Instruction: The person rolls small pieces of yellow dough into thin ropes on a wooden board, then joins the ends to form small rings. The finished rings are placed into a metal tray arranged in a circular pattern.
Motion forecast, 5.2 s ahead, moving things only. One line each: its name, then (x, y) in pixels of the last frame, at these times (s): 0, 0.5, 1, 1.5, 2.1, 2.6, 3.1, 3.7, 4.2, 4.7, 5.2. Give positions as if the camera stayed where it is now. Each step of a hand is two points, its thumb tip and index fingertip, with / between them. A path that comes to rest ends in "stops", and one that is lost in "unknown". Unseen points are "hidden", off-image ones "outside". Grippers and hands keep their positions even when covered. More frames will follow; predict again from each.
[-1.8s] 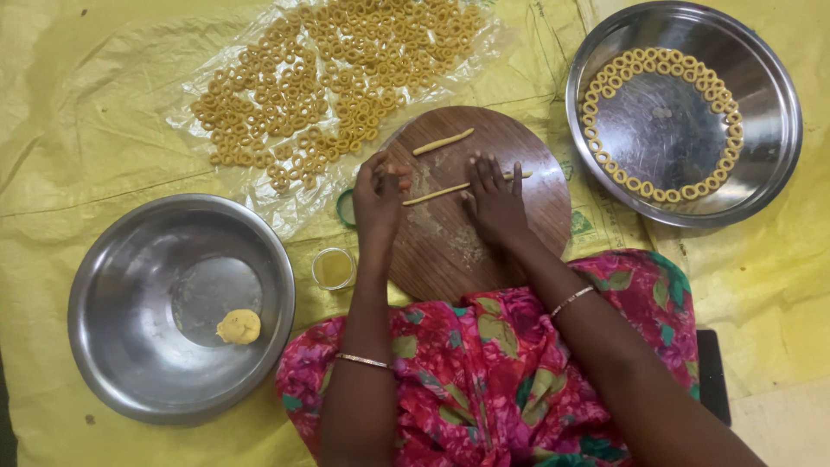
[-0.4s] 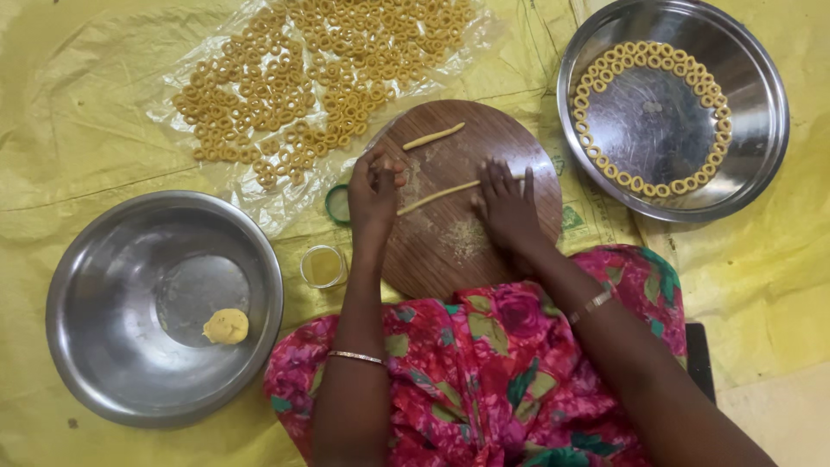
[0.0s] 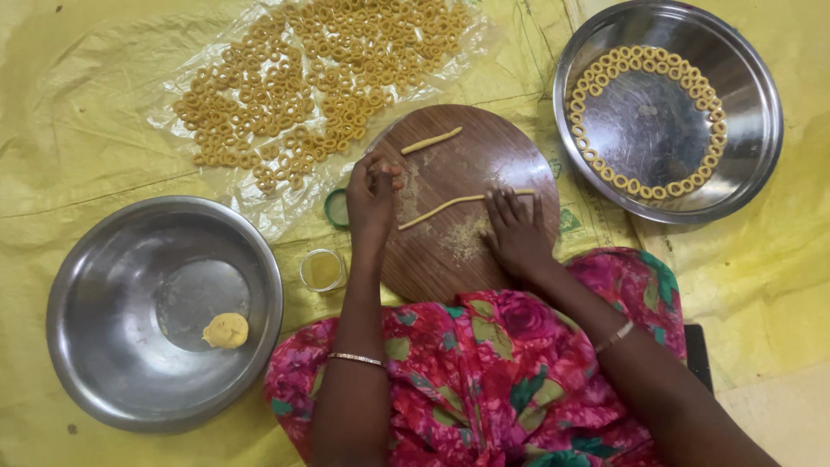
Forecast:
long thin yellow dough rope: (464, 198) (466, 199) (471, 196) (471, 195) (437, 214) (433, 200) (441, 196) (447, 203) (455, 202) stops
left hand: (385, 166)/(380, 155) (391, 169)/(384, 159) (412, 200)/(400, 176) (411, 212)/(412, 203) (368, 213)/(370, 211) (371, 216)/(372, 213) (377, 198)/(378, 199) (376, 206)/(378, 201) (380, 206)/(381, 197) (379, 205)/(380, 197) (380, 195)/(382, 187)
right hand: (483, 228)/(490, 190) (488, 232)/(496, 193) (500, 216)/(504, 183) (524, 193)/(525, 185) (490, 212)/(482, 193) (454, 220)/(456, 180) (456, 215)/(464, 175) (469, 233)/(476, 193) (478, 235)/(486, 197) (484, 235)/(491, 197) (486, 235)/(497, 196)

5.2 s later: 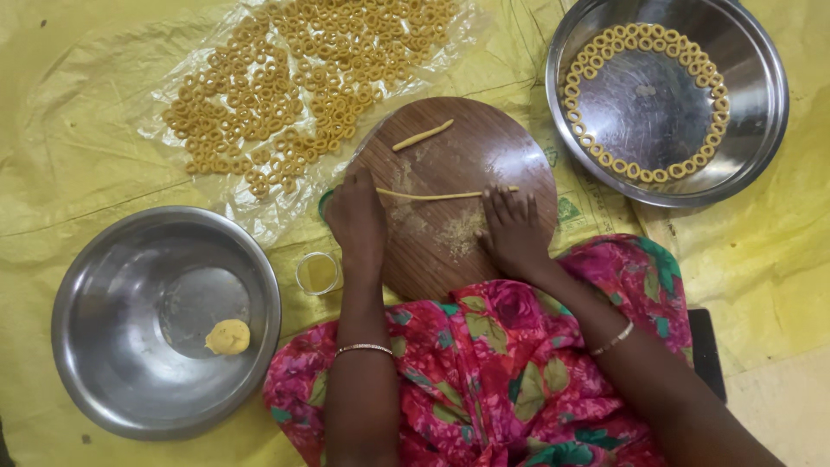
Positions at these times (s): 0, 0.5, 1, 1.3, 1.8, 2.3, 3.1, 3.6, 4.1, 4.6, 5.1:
long thin yellow dough rope: (444, 197) (445, 195) (444, 196) (444, 186) (446, 183) (447, 182) (404, 197) (400, 194) (404, 197) (407, 197) (410, 196)
left hand: (364, 193)/(365, 185) (367, 187)/(369, 184) (366, 188)/(368, 184) (367, 189)/(367, 186) (365, 187)/(368, 184) (365, 189)/(368, 187) (315, 197)/(319, 194) stops
right hand: (476, 228)/(485, 188) (479, 231)/(489, 191) (483, 227)/(496, 188) (480, 197)/(496, 160) (485, 195)/(505, 158) (499, 175)/(512, 145) (486, 184)/(482, 173) (447, 205)/(460, 164) (454, 204)/(469, 165) (467, 200)/(476, 164) (474, 197)/(485, 160)

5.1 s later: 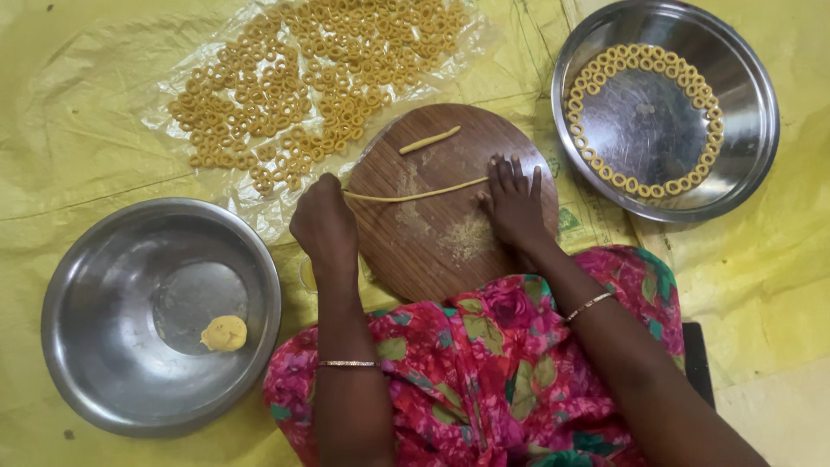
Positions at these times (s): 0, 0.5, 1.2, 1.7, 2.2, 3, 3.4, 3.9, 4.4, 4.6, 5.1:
long thin yellow dough rope: (420, 196) (424, 195) (430, 200) (433, 194) (434, 168) (465, 160) (456, 164) (468, 152) stops
left hand: (330, 191)/(335, 195) (332, 191)/(336, 193) (333, 189)/(336, 189) (340, 180)/(337, 175) (347, 182)/(341, 175) (462, 179)/(469, 184) (420, 194)/(434, 205) (448, 175)/(449, 169) stops
right hand: (480, 200)/(492, 164) (493, 197)/(502, 163) (515, 206)/(522, 184) (515, 183)/(516, 179) (515, 137)/(512, 131) (480, 192)/(482, 177) (461, 226)/(460, 216) (480, 185)/(475, 177) (473, 186)/(472, 178) stops

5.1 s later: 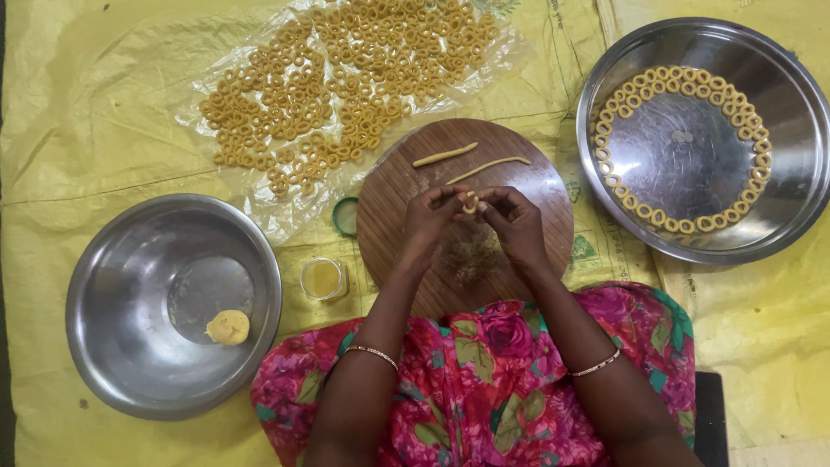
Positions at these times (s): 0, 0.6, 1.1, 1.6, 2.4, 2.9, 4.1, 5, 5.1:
small yellow dough ring: (469, 202) (469, 207) (467, 206) (458, 199) (442, 189) (465, 202) (467, 209) (466, 197) (468, 196)
left hand: (463, 195)/(465, 189) (464, 199)/(467, 194) (466, 201)/(465, 195) (468, 205)/(461, 198) (440, 180)/(436, 176) (460, 196)/(460, 192) (459, 202)/(460, 194) (456, 197)/(455, 183) (457, 196)/(455, 183)
right hand: (482, 205)/(482, 196) (481, 204)/(477, 197) (490, 204)/(479, 193) (473, 211)/(471, 198) (460, 236)/(453, 220) (478, 204)/(477, 196) stops

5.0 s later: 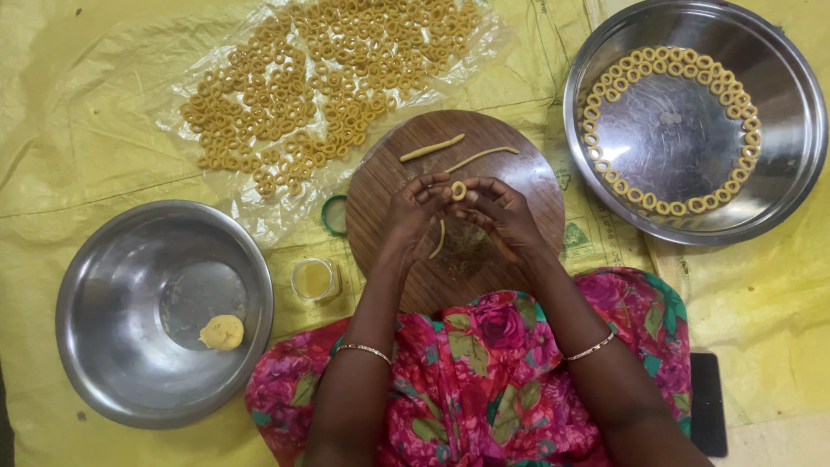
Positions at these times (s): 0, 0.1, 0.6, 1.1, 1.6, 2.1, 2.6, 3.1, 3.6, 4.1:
small yellow dough ring: (458, 191) (460, 190) (459, 190) (417, 191) (412, 190) (407, 188) (402, 204) stops
left hand: (448, 191)/(446, 178) (449, 191)/(447, 177) (448, 191)/(447, 177) (419, 193)/(415, 179) (416, 214)/(414, 200) (410, 185)/(410, 182) (435, 199)/(439, 199) (445, 191)/(445, 185) (447, 188)/(453, 189) (453, 196)/(455, 191)
right hand: (472, 197)/(467, 186) (472, 196)/(468, 185) (471, 196)/(468, 185) (456, 216)/(451, 205) (438, 260)/(431, 248) (443, 244)/(439, 233) (448, 236)/(447, 226) (468, 199)/(463, 192) (462, 199)/(459, 196) (465, 196)/(470, 191)

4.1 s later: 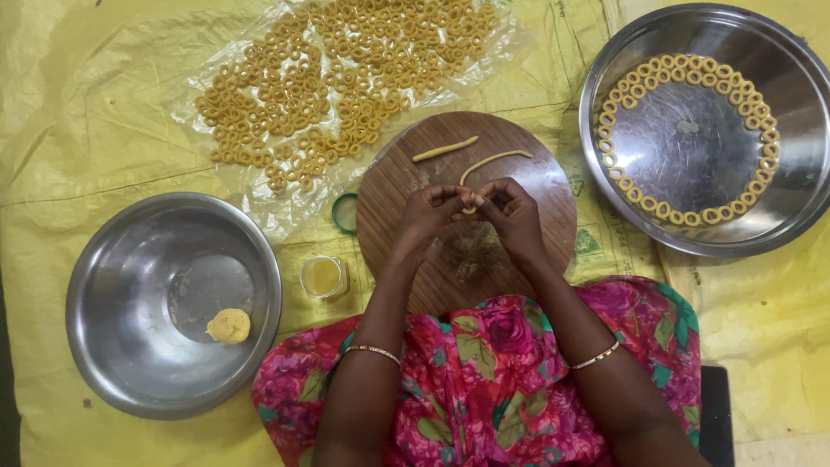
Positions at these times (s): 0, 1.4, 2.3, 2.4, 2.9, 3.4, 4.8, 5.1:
small yellow dough ring: (469, 204) hidden (450, 183) (455, 188) (468, 198) (472, 202) (466, 195) (463, 194)
left hand: (466, 197)/(467, 193) (464, 212)/(467, 197) (447, 178)/(444, 172) (451, 182)/(450, 177) (461, 190)/(465, 186) (465, 195)/(461, 186) stops
right hand: (478, 199)/(484, 194) (473, 213)/(478, 198) (472, 222)/(465, 209) (480, 203)/(478, 194) stops

